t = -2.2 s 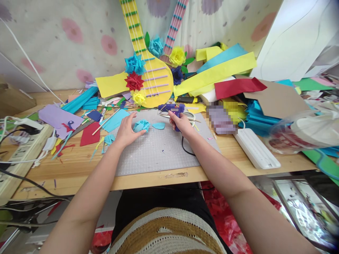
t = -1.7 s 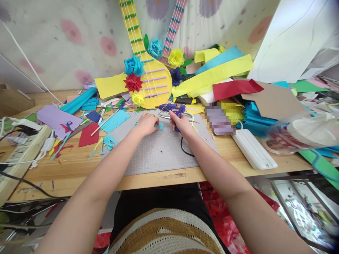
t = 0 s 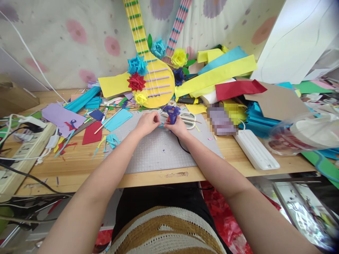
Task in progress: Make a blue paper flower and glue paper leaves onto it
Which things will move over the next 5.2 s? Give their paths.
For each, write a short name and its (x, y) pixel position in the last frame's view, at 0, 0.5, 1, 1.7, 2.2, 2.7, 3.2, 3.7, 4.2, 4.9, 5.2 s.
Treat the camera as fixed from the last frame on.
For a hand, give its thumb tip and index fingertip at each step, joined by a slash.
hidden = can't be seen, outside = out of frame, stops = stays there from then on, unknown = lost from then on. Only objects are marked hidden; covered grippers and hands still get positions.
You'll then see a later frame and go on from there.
dark blue hot glue gun: (172, 111) (174, 111) (174, 111) (181, 108) (168, 114) (167, 118) stops
light blue paper leaf: (161, 126) (161, 123) (162, 121) (152, 116) (140, 117) (142, 123) (143, 123) stops
left hand: (160, 124)/(158, 122) (160, 127)/(159, 118) (160, 126)/(159, 117) (149, 118)/(150, 116) (139, 120)/(138, 121) (139, 123)/(139, 123) (139, 125)/(139, 125) (141, 125)/(140, 125) stops
right hand: (163, 126)/(169, 118) (164, 124)/(170, 119) (163, 124)/(170, 119) (170, 114)/(175, 116) (164, 120)/(166, 125) (164, 124)/(166, 127) (163, 125)/(168, 129) (162, 126)/(162, 125) stops

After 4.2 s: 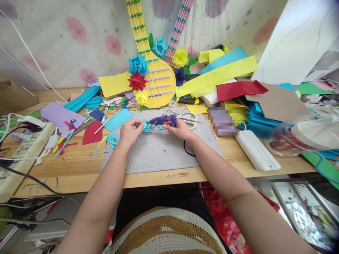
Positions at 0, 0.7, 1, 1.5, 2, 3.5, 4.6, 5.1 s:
dark blue hot glue gun: (165, 120) (166, 119) (166, 119) (179, 109) stops
light blue paper leaf: (146, 123) (146, 124) (146, 123) (135, 114) (141, 120) (144, 123) hidden hidden
left hand: (143, 125)/(142, 125) (143, 125)/(143, 125) (143, 125)/(142, 125) (139, 120)/(134, 118) (140, 121)/(136, 121) (146, 123)/(142, 121) (143, 118)/(137, 114) (148, 123)/(140, 116)
right hand: (163, 126)/(162, 124) (163, 125)/(162, 123) (164, 125)/(164, 124) (173, 111)/(174, 122) stops

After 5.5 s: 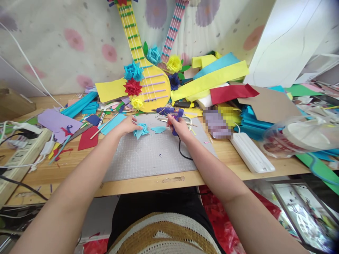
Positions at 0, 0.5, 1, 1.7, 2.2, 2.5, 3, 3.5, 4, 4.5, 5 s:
dark blue hot glue gun: (173, 112) (173, 112) (177, 112) (178, 112) (184, 109) (183, 109) (184, 109) (184, 109) (182, 110) (170, 115) (171, 114)
light blue paper flower: (141, 131) (140, 129) (158, 126) (161, 120) (146, 131) (142, 131) stops
light blue paper leaf: (158, 130) (158, 130) (158, 130) (158, 130) (158, 130) (158, 130) (158, 130) (165, 130) (151, 119) (158, 130) (158, 130)
left hand: (143, 130)/(137, 122) (141, 124)/(136, 117) (146, 121)/(148, 119) (162, 125)/(158, 110) (144, 122)/(140, 125) (133, 119)/(135, 127) (161, 131)/(159, 129) (162, 131)/(162, 130) (152, 122)/(148, 123) (159, 133)/(154, 130) (158, 130)/(154, 127)
right hand: (169, 114)/(169, 126) (169, 114)/(169, 126) (171, 113)/(170, 123) (173, 112)/(172, 120) (181, 108)/(178, 116) (179, 109)/(176, 118) (180, 107)/(177, 117) (180, 107)/(176, 118) (178, 109)/(175, 119) (160, 127)/(166, 123) (160, 127)/(166, 124)

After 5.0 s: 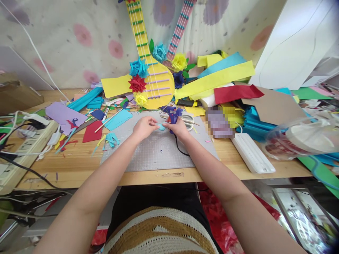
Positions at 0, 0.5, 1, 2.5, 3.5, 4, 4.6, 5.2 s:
dark blue hot glue gun: (173, 111) (173, 112) (172, 113) (164, 121) (164, 120) (164, 120) (164, 121) (171, 114)
light blue paper leaf: (160, 126) (161, 124) (156, 121) (143, 122) (144, 122) (143, 122) (142, 122) (136, 115)
left hand: (160, 126)/(156, 124) (161, 125)/(158, 122) (154, 120)/(153, 121) (141, 125)/(140, 126) (142, 126)/(141, 127) (141, 125)/(140, 126) (140, 123)/(139, 124) (135, 118)/(134, 119)
right hand: (162, 124)/(168, 121) (162, 122)/(168, 122) (163, 121)/(168, 121) (162, 127)/(163, 127) (162, 126)/(160, 123) (162, 127)/(160, 124) (162, 128)/(160, 124) (166, 119)/(167, 124)

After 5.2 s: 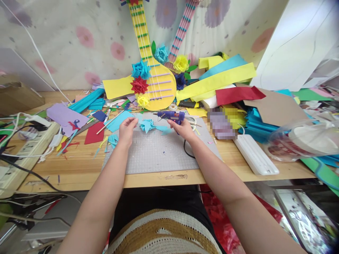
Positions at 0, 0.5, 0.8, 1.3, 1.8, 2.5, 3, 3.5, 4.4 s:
light blue paper leaf: (139, 117) (138, 120) (132, 120) (140, 118) (141, 119) (146, 123) (146, 125) hidden hidden
left hand: (138, 120)/(136, 120) (138, 120)/(135, 122) (135, 119)/(132, 120) (142, 117)/(137, 118) (142, 120)/(138, 121) (146, 123)/(141, 120) (146, 125)/(141, 120) (146, 124)/(141, 121) (151, 127)/(146, 122)
right hand: (169, 120)/(170, 125) (171, 116)/(171, 124) (171, 116)/(171, 124) (171, 115)/(172, 123) stops

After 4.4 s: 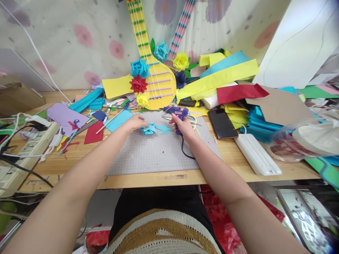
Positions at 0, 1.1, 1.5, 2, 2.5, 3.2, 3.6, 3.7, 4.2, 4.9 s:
dark blue hot glue gun: (179, 112) (179, 112) (181, 112) (182, 111) (180, 111) (179, 111) (166, 123) (167, 123) (164, 126) (164, 125)
light blue paper flower: (148, 130) (144, 123) (142, 119) stops
light blue paper leaf: (164, 128) (164, 128) (164, 128) (169, 130) (160, 129) (152, 127) (145, 128) (144, 128) (146, 132) (146, 131)
left hand: (151, 127)/(145, 121) (148, 129)/(140, 112) (163, 130)/(160, 125) (168, 130)/(168, 129) (159, 131)/(159, 131) (156, 128)/(155, 129) (147, 130)/(146, 131) (146, 129)/(145, 131) (148, 130)/(146, 134) (149, 132)/(146, 135)
right hand: (172, 113)/(172, 121) (172, 114)/(172, 122) (175, 113)/(174, 120) (176, 111)/(175, 120) (174, 113)/(175, 119) (174, 114)/(174, 122) (165, 129)/(170, 132) (164, 129)/(170, 133) (161, 131)/(165, 133) (162, 129)/(163, 128)

